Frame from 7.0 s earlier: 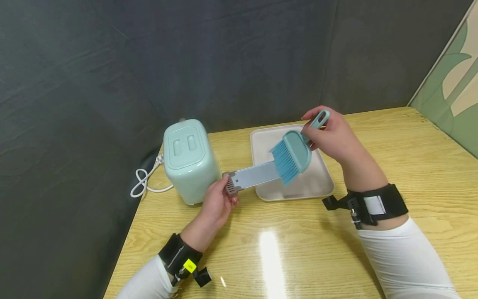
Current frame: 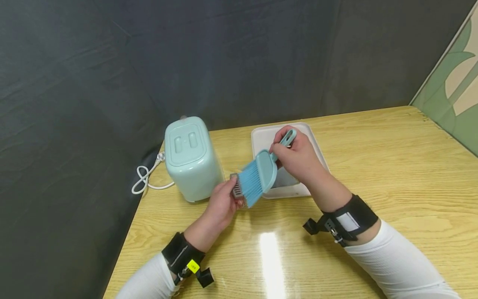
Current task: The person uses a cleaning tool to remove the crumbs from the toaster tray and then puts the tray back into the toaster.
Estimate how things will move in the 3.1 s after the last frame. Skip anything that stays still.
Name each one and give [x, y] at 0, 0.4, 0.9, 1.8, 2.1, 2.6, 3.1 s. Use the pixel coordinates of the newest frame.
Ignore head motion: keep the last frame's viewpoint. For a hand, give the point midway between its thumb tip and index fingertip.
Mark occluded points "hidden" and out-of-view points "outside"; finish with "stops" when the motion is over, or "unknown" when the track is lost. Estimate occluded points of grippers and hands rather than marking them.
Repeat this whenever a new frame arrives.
metal toaster crumb tray: [279, 178] [281, 177] [242, 182] [278, 178] [278, 180] [251, 182] [259, 178]
blue hand brush: [265, 170] [266, 170] [272, 167] [263, 168] [264, 171] [272, 168] [288, 161]
right hand: [280, 144] [281, 144] [287, 140] [282, 142] [278, 146] [285, 144] [299, 134]

